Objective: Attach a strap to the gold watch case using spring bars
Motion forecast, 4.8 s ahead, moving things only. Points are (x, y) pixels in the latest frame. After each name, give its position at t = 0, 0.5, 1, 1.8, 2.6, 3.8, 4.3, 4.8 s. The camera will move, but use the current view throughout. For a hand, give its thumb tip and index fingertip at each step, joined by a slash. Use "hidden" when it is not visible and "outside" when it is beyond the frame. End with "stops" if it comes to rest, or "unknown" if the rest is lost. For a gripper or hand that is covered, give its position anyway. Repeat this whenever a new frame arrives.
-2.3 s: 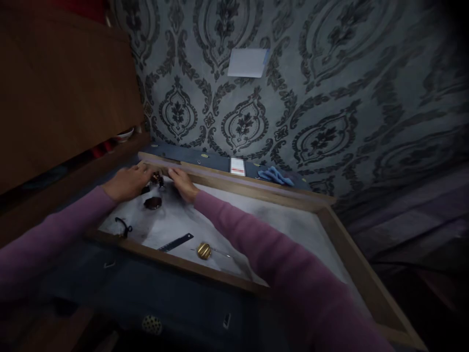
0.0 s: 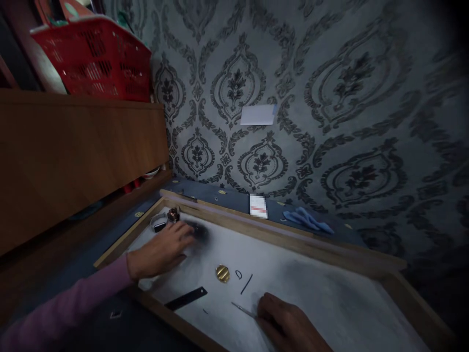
flat black watch strap: (186, 298) (186, 298) (186, 298) hidden (194, 303) (189, 279) (193, 283) (205, 288)
dark red wristwatch: hidden (161, 241) (171, 243) stops
left hand: (184, 252)/(195, 246) (167, 229)/(169, 233) (187, 260)/(187, 268) (208, 307)/(204, 314) (200, 293)/(199, 295) (183, 282)/(184, 283) (188, 281)/(188, 286) (199, 283)/(203, 287)
right hand: (259, 313)/(264, 330) (266, 323)/(260, 329) (268, 324)/(262, 326) (262, 311)/(261, 321) (231, 324)/(231, 332) (216, 304)/(213, 312) (225, 280)/(223, 269) (222, 282)/(217, 275)

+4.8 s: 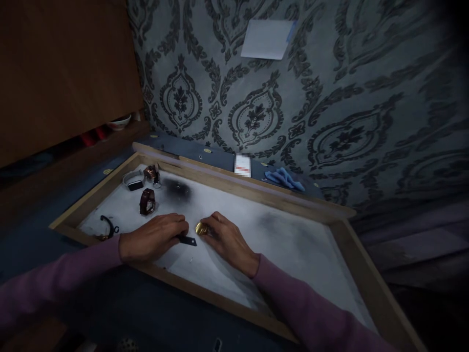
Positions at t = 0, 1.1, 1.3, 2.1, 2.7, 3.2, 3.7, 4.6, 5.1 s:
gold watch case: (201, 229) (216, 253) (228, 261) (228, 258) hidden hidden hidden (258, 225) (250, 225)
flat black watch strap: (186, 240) (192, 224) (192, 224) (192, 224) (192, 224) (192, 224) hidden hidden hidden
tiny spring bar: hidden hidden hidden hidden (233, 236) (234, 237) (240, 230) (253, 217) (245, 218)
left hand: (179, 237)/(183, 240) (190, 258)/(194, 261) (193, 258)/(192, 261) (200, 253)/(197, 256) (241, 236)/(232, 239) (234, 236)/(234, 242) (237, 237)/(229, 244) (257, 215)/(251, 219) (250, 216)/(244, 223)
right hand: (203, 234)/(198, 228) (212, 259)/(217, 257) (225, 267)/(230, 265) (231, 260)/(228, 254) (236, 237)/(235, 249) (238, 235)/(235, 246) (237, 239)/(239, 250) (263, 224)/(258, 214) (252, 224)/(246, 223)

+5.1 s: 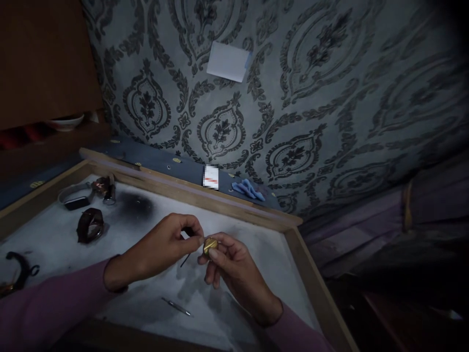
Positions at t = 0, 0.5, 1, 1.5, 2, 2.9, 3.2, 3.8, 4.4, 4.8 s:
gold watch case: (210, 245) (204, 254) (202, 256) (203, 256) (204, 252) (204, 255) stops
left hand: (207, 238)/(202, 246) (203, 246)/(199, 252) (202, 250)/(195, 255) (202, 248)/(197, 254) (202, 245)/(198, 249) (203, 248)/(199, 250) (199, 249)/(197, 253) (200, 245)/(196, 251) (199, 247)/(196, 254) (203, 246)/(199, 255)
right hand: (209, 248)/(204, 244) (204, 252)/(200, 251) (203, 250)/(199, 253) (204, 250)/(201, 252) (207, 247)/(205, 249) (204, 251)/(201, 246) (203, 251)/(200, 246) (203, 250)/(200, 247) (203, 254)/(201, 253) (204, 253)/(206, 259)

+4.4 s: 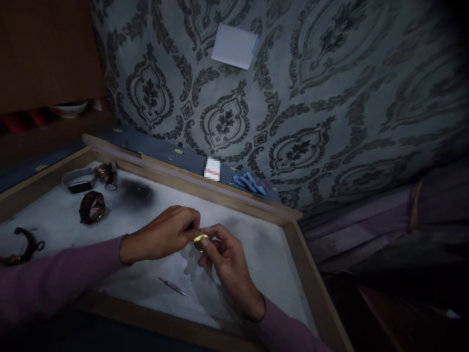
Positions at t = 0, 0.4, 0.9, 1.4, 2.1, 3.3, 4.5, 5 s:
gold watch case: (201, 241) (201, 241) (202, 241) (207, 235) (210, 234) (208, 237) (206, 243) (208, 246)
left hand: (196, 231)/(193, 238) (201, 231)/(196, 239) (203, 230)/(199, 239) (203, 226)/(204, 234) (212, 226)/(207, 237) (208, 231)/(204, 239) stops
right hand: (200, 237)/(198, 237) (200, 236)/(202, 242) (203, 233)/(203, 240) (207, 234)/(208, 233) (211, 236)/(213, 232) (209, 237)/(209, 238) (211, 236)/(212, 240) (213, 235)/(215, 238)

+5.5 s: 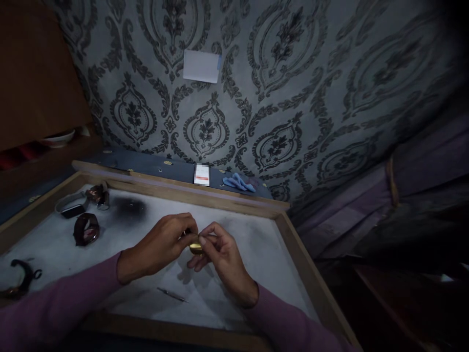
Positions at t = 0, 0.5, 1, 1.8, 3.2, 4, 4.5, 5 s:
left hand: (195, 234)/(197, 242) (196, 233)/(195, 242) (197, 239)/(197, 243) (198, 244)/(196, 245) (197, 248)/(195, 248) stops
right hand: (198, 236)/(203, 239) (198, 235)/(202, 239) (197, 239)/(199, 245) (195, 241)/(198, 247) (193, 245)/(196, 252) stops

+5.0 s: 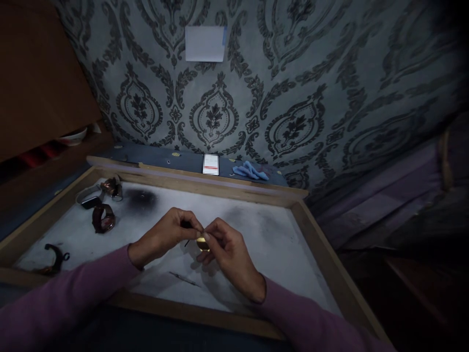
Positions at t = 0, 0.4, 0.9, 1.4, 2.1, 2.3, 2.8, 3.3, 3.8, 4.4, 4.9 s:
left hand: (205, 236)/(202, 233) (205, 235)/(203, 233) (206, 234)/(203, 231) (199, 238)/(197, 234) (200, 239)/(198, 235) (202, 240)/(197, 238) (205, 243)/(195, 241) (205, 245)/(194, 244) (201, 241)/(197, 242) (201, 242)/(197, 238) (201, 237)/(197, 234)
right hand: (200, 232)/(205, 239) (201, 230)/(205, 236) (201, 228)/(206, 233) (200, 234)/(202, 240) (200, 233)/(203, 239) (199, 234)/(202, 240) (198, 237)/(201, 244) (197, 241)/(200, 248) (198, 237)/(201, 244) (197, 237)/(201, 237) (196, 235)/(203, 230)

